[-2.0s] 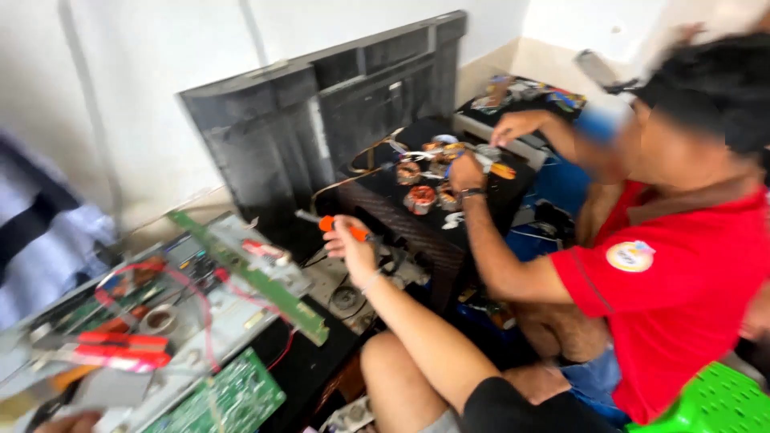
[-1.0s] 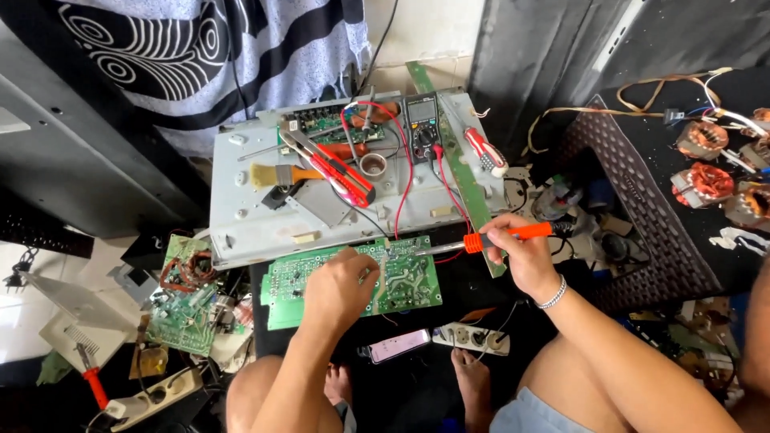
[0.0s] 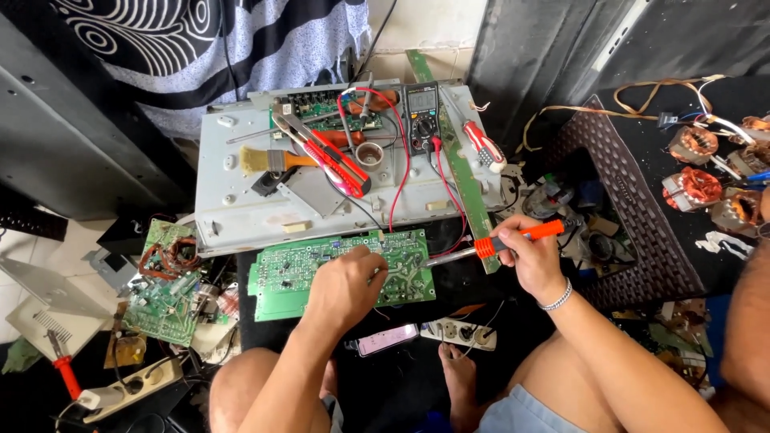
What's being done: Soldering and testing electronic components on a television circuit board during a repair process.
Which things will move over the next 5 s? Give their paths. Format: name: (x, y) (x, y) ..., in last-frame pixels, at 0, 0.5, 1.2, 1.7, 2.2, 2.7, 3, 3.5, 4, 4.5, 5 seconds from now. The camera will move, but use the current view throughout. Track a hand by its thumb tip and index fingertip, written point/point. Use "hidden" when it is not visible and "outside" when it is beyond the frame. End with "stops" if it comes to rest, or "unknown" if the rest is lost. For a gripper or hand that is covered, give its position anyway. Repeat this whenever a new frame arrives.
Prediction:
orange-handled soldering iron: (493, 245) (493, 247) (492, 250) (494, 254) (494, 263) stops
left hand: (383, 272)/(379, 274) (383, 266)/(379, 268) (407, 263)/(408, 256) (407, 262)/(407, 257) (406, 262)/(407, 258) (406, 262)/(407, 258) (407, 262)/(407, 258) (408, 264)/(407, 260) (406, 265)/(406, 261) (405, 272)/(407, 263) (405, 266)/(406, 260)
right hand: (501, 232)/(491, 236) (498, 234)/(489, 238) (498, 238)/(491, 241) (500, 246)/(492, 245) (502, 260)/(494, 254) (500, 259)/(492, 254) (502, 258)/(493, 255) (501, 260)/(493, 255) stops

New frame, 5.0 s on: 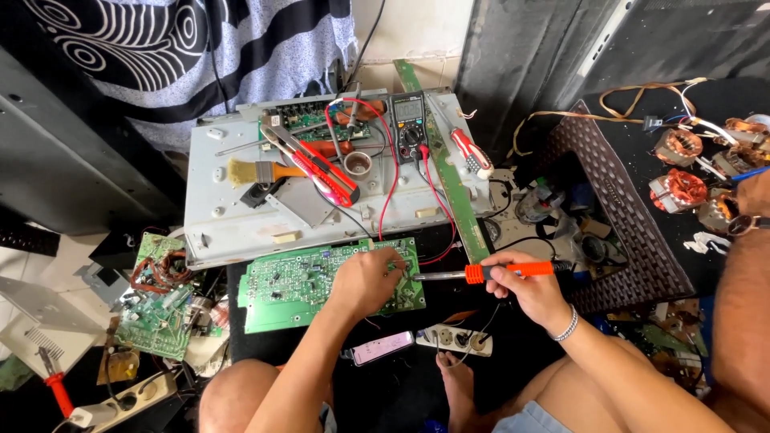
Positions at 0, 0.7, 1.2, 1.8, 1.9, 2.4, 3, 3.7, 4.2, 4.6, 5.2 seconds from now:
orange-handled soldering iron: (484, 273) (484, 271) (485, 272) (486, 271) (486, 271) (485, 270) (482, 274) (479, 279) (477, 285) (476, 290) (475, 292)
right hand: (492, 269)/(485, 262) (493, 268)/(486, 261) (494, 268)/(487, 261) (495, 266)/(488, 260) (496, 266)/(489, 259) (494, 267)/(487, 259) (489, 273)/(484, 263) (483, 278)/(480, 269) (482, 287)/(479, 277) (482, 292)/(478, 282) (480, 296)/(477, 287)

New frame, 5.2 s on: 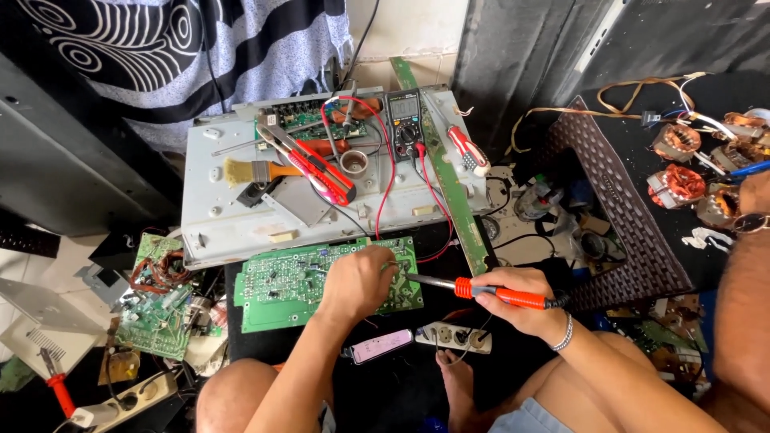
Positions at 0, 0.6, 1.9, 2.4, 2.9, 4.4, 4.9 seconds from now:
orange-handled soldering iron: (473, 290) (472, 286) (469, 291) (484, 288) (474, 253) (457, 249) (460, 237)
short thin wire: (396, 266) (396, 267) (396, 265) (393, 259) (438, 268) (435, 272) (427, 267)
left hand: (391, 270)/(389, 265) (393, 272)/(388, 267) (393, 269)/(390, 263) (392, 266)/(390, 260) (429, 284)/(427, 276) (427, 289)/(429, 284) (425, 283)/(424, 276)
right hand: (477, 294)/(475, 284) (477, 292)/(475, 281) (472, 294)/(469, 286) (491, 292)/(487, 281) (465, 277)/(471, 257) (446, 275)/(451, 251) (447, 278)/(458, 237)

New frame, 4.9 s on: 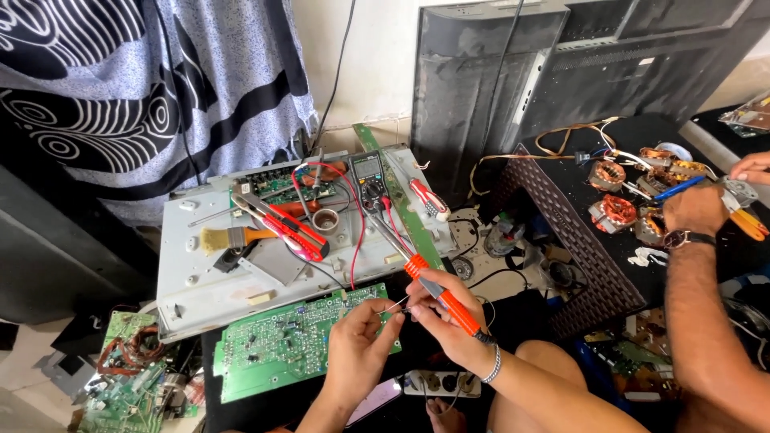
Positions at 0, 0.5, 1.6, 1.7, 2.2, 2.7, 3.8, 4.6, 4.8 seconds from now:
orange-handled soldering iron: (425, 275) (420, 273) (522, 265) (499, 284) (468, 294) (470, 305) stops
short thin wire: (397, 306) (393, 307) (293, 305) (272, 322) (300, 306) (277, 291) hidden (297, 265) (311, 261)
metal tweezers: hidden hidden hidden hidden hidden hidden hidden (376, 219) (363, 229)
left hand: (397, 321)/(396, 314) (399, 320)/(396, 314) (304, 308)/(294, 310) (297, 314)/(287, 316) (301, 309)/(294, 312) (282, 292)/(283, 295) (277, 283)/(290, 288) (300, 271)/(304, 265) (310, 266)/(318, 262)
right hand: (416, 314)/(422, 275) (408, 308)/(414, 271) (535, 260)/(529, 261) (516, 282)/(501, 283) (486, 294)/(467, 290) (559, 238)/(532, 242) (379, 215)/(380, 193) (389, 255)/(381, 230) (376, 269)/(367, 256)

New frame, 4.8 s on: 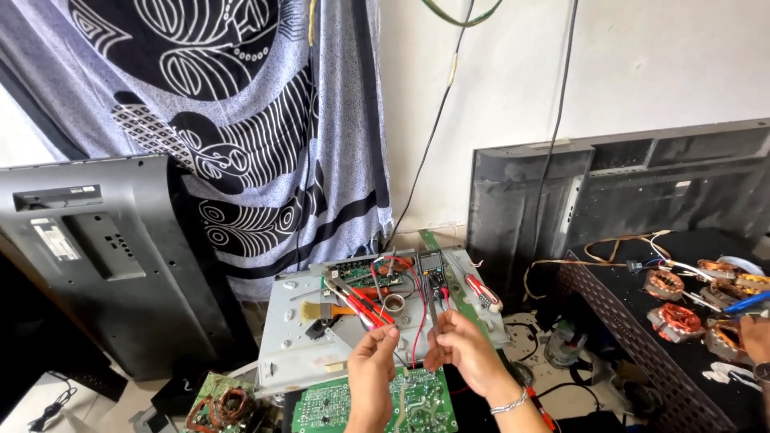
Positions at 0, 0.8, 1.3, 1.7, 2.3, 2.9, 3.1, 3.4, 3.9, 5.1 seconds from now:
short thin wire: (392, 328) (407, 340) (406, 342) (408, 342) (408, 339) (404, 343) (409, 342) (410, 340) (412, 341) (356, 329)
metal tweezers: (432, 308) (415, 331) (413, 332) (414, 335) (414, 329) (418, 328) (414, 330) (420, 327) (414, 333) (414, 310)
left hand: (392, 332)/(397, 330) (412, 346)/(413, 349) (410, 348)/(410, 349) (414, 348)/(412, 350) (415, 346)/(416, 347) (408, 347)/(410, 346) (411, 348)/(413, 346) (412, 345)/(414, 346) (413, 345)/(416, 347) (362, 340)/(368, 342)
right hand: (441, 341)/(434, 330) (424, 337)/(416, 337) (422, 342)/(416, 341) (421, 341)/(417, 345) (423, 340)/(417, 347) (426, 339)/(420, 342) (420, 341)/(415, 345) (425, 339)/(419, 342) (421, 341)/(418, 345) (416, 333)/(413, 311)

